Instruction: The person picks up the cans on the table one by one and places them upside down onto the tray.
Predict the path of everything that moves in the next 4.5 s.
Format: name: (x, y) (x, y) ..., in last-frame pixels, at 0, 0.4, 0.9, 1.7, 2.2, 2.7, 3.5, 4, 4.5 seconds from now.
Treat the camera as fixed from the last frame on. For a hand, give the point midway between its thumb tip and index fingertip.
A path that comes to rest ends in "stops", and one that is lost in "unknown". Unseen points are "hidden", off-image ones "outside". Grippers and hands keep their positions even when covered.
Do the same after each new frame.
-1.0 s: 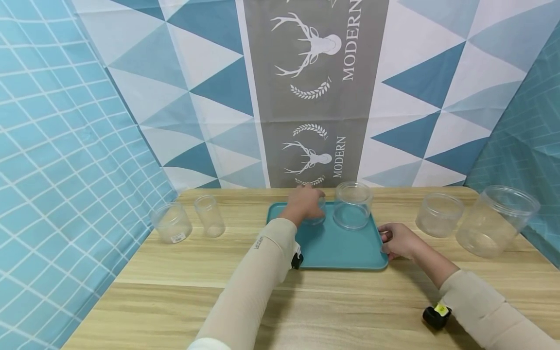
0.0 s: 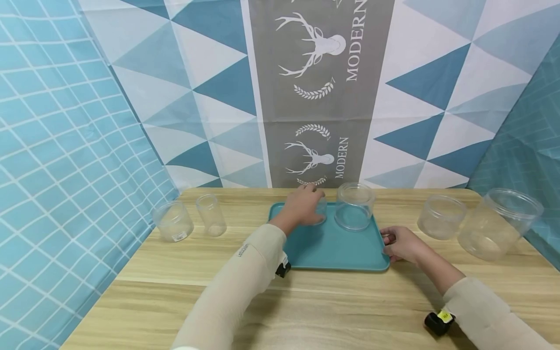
left hand: (320, 206) (314, 209) (300, 213) (270, 224) (247, 220) (227, 215) (208, 209) (205, 206) (208, 204)
right hand: (380, 245) (381, 246) (380, 244) (362, 245) (339, 259) (324, 266) (300, 279) (287, 280) (277, 278)

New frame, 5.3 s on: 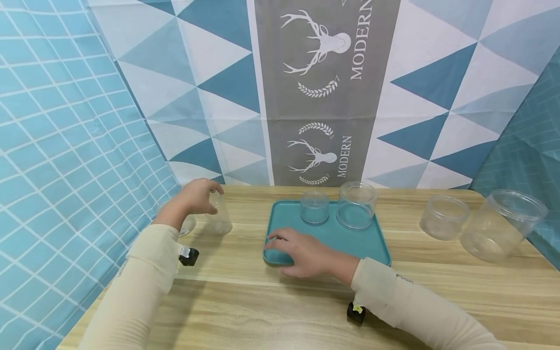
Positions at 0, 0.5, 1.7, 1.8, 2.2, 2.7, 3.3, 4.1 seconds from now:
tall narrow clear plastic can: (218, 212) (226, 214) (247, 213) (247, 213) (252, 213) (257, 213) (268, 215) (281, 214)
left hand: (213, 203) (221, 204) (239, 206) (241, 206) (245, 207) (251, 208) (260, 211) (266, 211)
right hand: (266, 262) (266, 254) (271, 239) (271, 237) (269, 234) (274, 226) (279, 221) (287, 211)

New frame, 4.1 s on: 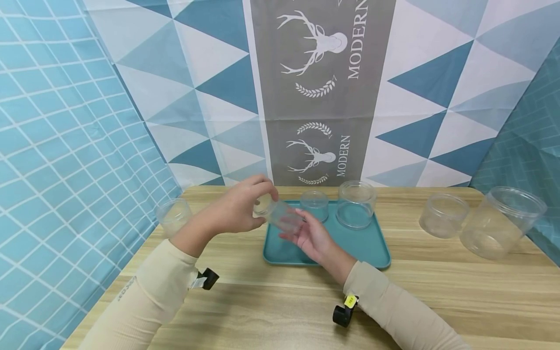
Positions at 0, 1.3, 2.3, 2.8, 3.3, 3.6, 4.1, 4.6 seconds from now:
tall narrow clear plastic can: (279, 214) (290, 209) (297, 202) (298, 192) (296, 190) (293, 189) (288, 194) (289, 198)
left hand: (265, 212) (263, 211) (257, 231) (262, 235) stops
right hand: (286, 211) (305, 198) (306, 181) (302, 170) (297, 169) (292, 171) (280, 179) (279, 183)

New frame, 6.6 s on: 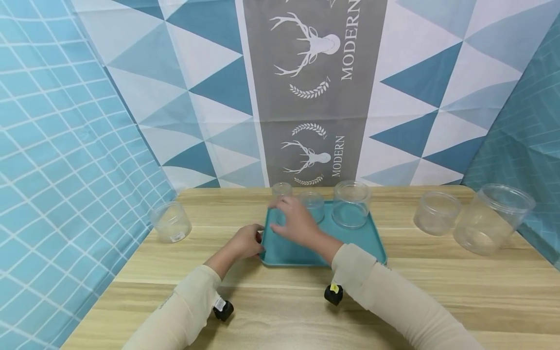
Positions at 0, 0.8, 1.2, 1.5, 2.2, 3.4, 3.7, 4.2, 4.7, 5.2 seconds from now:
left hand: (258, 241) (249, 237) (232, 234) (219, 229) (191, 218) (176, 213) (177, 210) (178, 206) (173, 214) (178, 214)
right hand: (264, 218) (263, 239) (259, 242) (253, 247) (239, 261) (227, 269) (226, 267) (226, 265) (226, 264) (222, 255)

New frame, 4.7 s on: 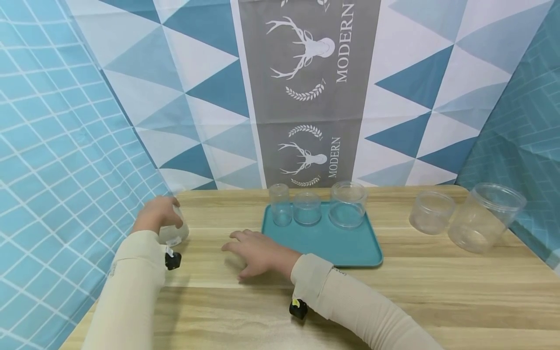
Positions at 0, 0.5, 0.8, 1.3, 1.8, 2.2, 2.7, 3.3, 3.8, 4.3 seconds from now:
medium wide clear plastic can: (170, 225) (174, 225) (181, 225) (190, 225) (199, 224) (208, 222) (217, 223) (229, 222) (240, 222) (247, 221)
left hand: (170, 216) (175, 217) (182, 218) (192, 220) (201, 218) (208, 217) (216, 216) (227, 216) (237, 216) (244, 214)
right hand: (223, 265) (219, 257) (221, 252) (225, 241) (226, 235) (233, 227) (238, 221) (242, 217) (245, 213) (246, 214)

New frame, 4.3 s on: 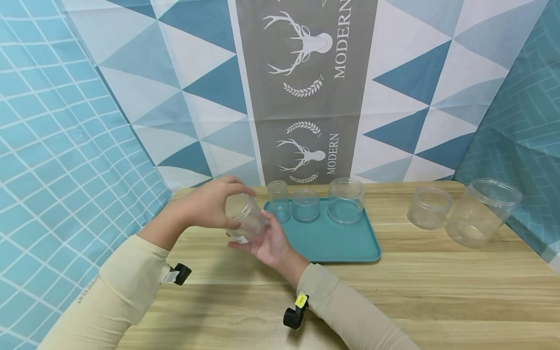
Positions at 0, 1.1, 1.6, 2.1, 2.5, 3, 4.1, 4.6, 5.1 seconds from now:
medium wide clear plastic can: (245, 218) (273, 212) (294, 211) (318, 206) (339, 207) (352, 213) (361, 216) (361, 216) (361, 226)
left hand: (242, 211) (244, 207) (246, 210) (247, 218) (250, 229) (251, 235) stops
right hand: (245, 211) (279, 205) (298, 202) (322, 195) (342, 195) (358, 196) (367, 198) (363, 201) (355, 216)

